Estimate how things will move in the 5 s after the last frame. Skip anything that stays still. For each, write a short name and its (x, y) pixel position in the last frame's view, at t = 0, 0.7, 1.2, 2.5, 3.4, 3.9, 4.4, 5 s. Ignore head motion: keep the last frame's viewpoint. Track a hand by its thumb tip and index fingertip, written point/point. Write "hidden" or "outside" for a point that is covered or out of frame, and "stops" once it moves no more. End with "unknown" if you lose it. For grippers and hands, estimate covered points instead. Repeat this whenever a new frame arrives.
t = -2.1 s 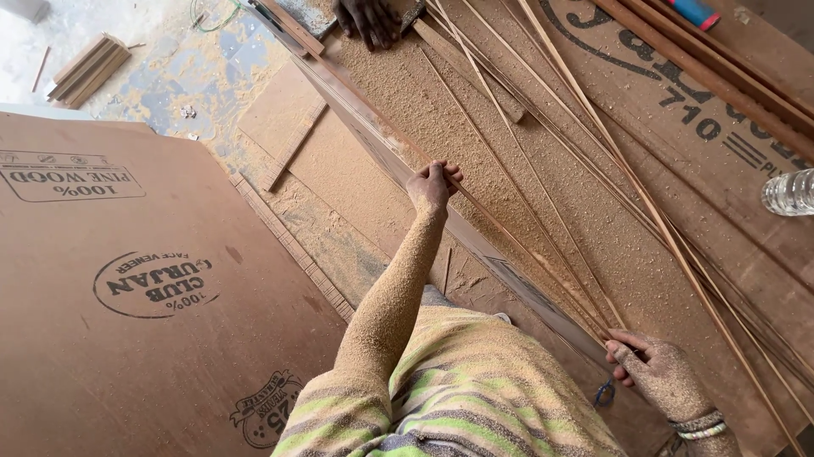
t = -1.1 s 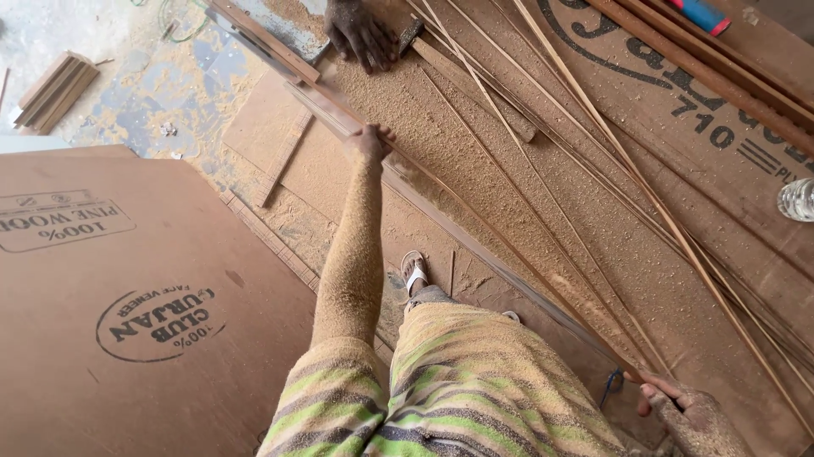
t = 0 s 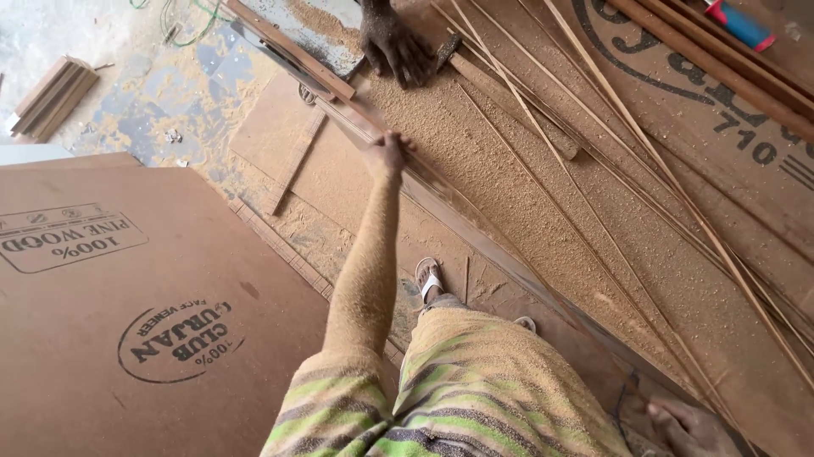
thin pale wooden strip: (509, 241) (475, 205) (453, 183) (481, 292) outside stops
long reddish-brown wooden strip: (655, 155) (655, 155) (655, 155) (666, 156) (605, 78) (661, 149) (587, 247) (537, 246)
left hand: (391, 129)/(402, 131) (357, 96)/(368, 100) (362, 100)/(372, 102) (388, 232)/(392, 226) outside outside (632, 242)/(632, 221) (516, 239)/(558, 230)
right hand: (654, 410)/(648, 417) (592, 349)/(589, 354) (544, 272)/(541, 283) (713, 247)/(716, 237) (706, 168)/(715, 154) (777, 246)/(758, 250) (801, 406)/(784, 382) (720, 395)/(709, 385)

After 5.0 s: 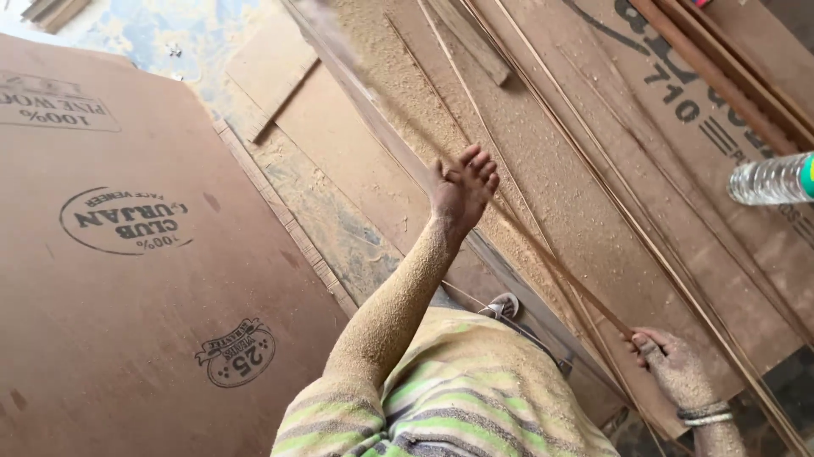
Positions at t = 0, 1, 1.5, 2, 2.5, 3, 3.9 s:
long reddish-brown wooden strip: (502, 213) (459, 186) (442, 183) (429, 175) (427, 178) (446, 191) (447, 193)
left hand: (445, 154)/(482, 147) (394, 115)/(414, 110) (384, 102)/(397, 107) (376, 98)/(391, 102) (371, 86)/(385, 91) (394, 114)/(409, 115) (381, 124)/(411, 114)
right hand: (635, 338)/(631, 334) (575, 316)/(574, 305) (561, 324)/(559, 314) (546, 313)/(547, 312) (551, 343)/(547, 324) (588, 356)/(588, 348) (591, 362)/(587, 353)

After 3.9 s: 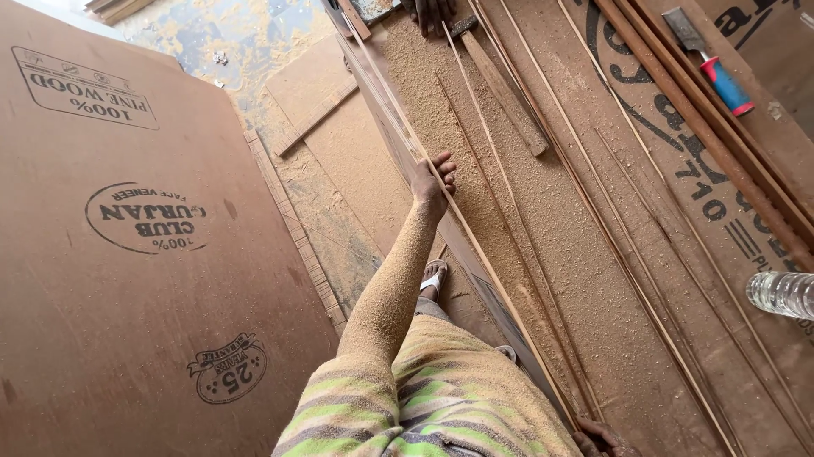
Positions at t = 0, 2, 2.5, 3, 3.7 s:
long reddish-brown wooden strip: (468, 235) (564, 238) (607, 173) outside (513, 234)
left hand: (419, 158)/(449, 154) (476, 184)/(483, 203) (573, 239)/(571, 217) (663, 289)/(668, 284) (485, 181)/(493, 171)

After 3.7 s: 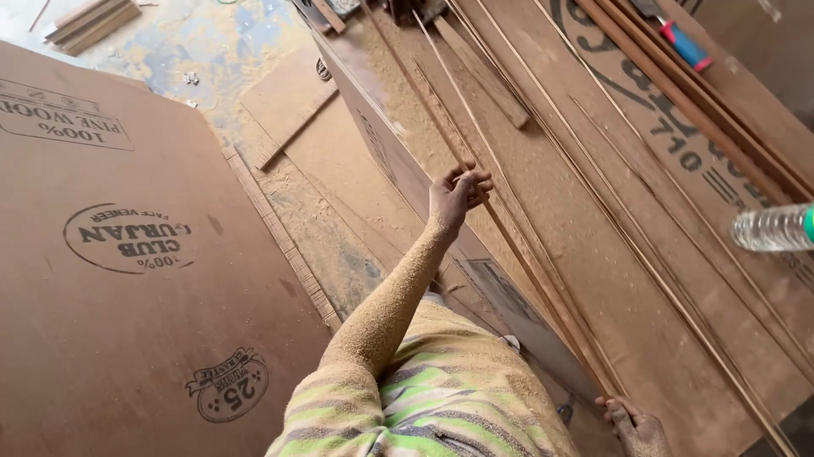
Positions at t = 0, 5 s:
long reddish-brown wooden strip: (499, 222) (453, 200)
left hand: (466, 170)/(473, 162) (401, 137)/(401, 135)
right hand: (610, 398)/(600, 401) (594, 379)/(589, 371)

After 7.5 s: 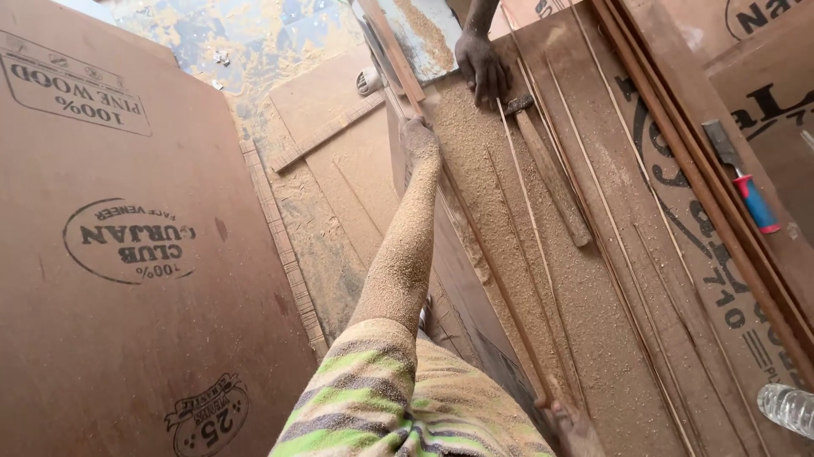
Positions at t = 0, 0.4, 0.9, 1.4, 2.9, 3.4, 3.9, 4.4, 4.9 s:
long reddish-brown wooden strip: (460, 203) (461, 186) (447, 149) (460, 150) (442, 156) (436, 151) (422, 123) (416, 115) (400, 78)
left hand: (424, 119)/(427, 126) (432, 127)/(435, 128) (427, 110)/(429, 111) (439, 106)/(443, 103) (413, 95)/(415, 96) (430, 126)/(432, 128) (413, 97)/(414, 95) (428, 128)/(428, 127) (415, 98)/(415, 96)
right hand: (561, 399)/(548, 400) (541, 313)/(529, 326) unknown

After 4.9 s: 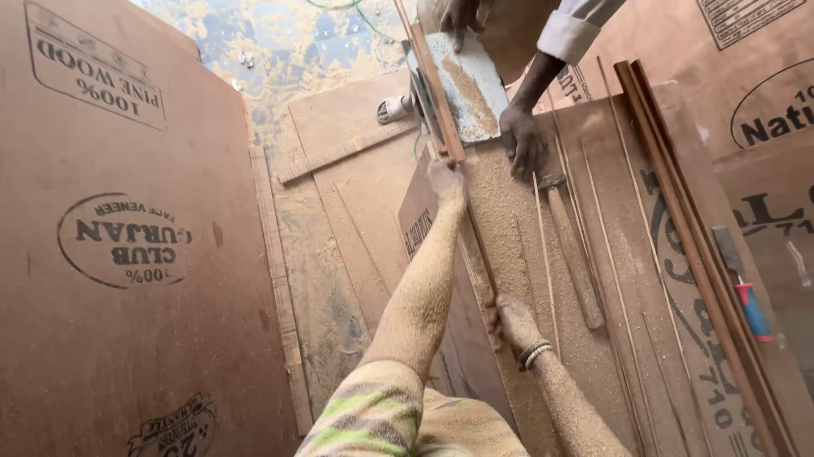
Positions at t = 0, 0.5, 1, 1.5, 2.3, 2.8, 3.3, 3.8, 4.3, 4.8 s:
long reddish-brown wooden strip: (448, 146) (445, 114) (447, 113) (436, 64) (477, 127) (532, 270) outside outside outside outside
left hand: (455, 165)/(455, 162) (466, 184)/(466, 183) (464, 168)/(462, 164) (466, 174)/(464, 174) (507, 225)/(501, 222) (557, 311)/(552, 288) outside outside outside outside
right hand: (501, 297)/(487, 307) (493, 253)/(481, 266) (500, 257)/(487, 271) (485, 228)/(480, 231) (522, 297)/(512, 306) outside outside outside outside outside

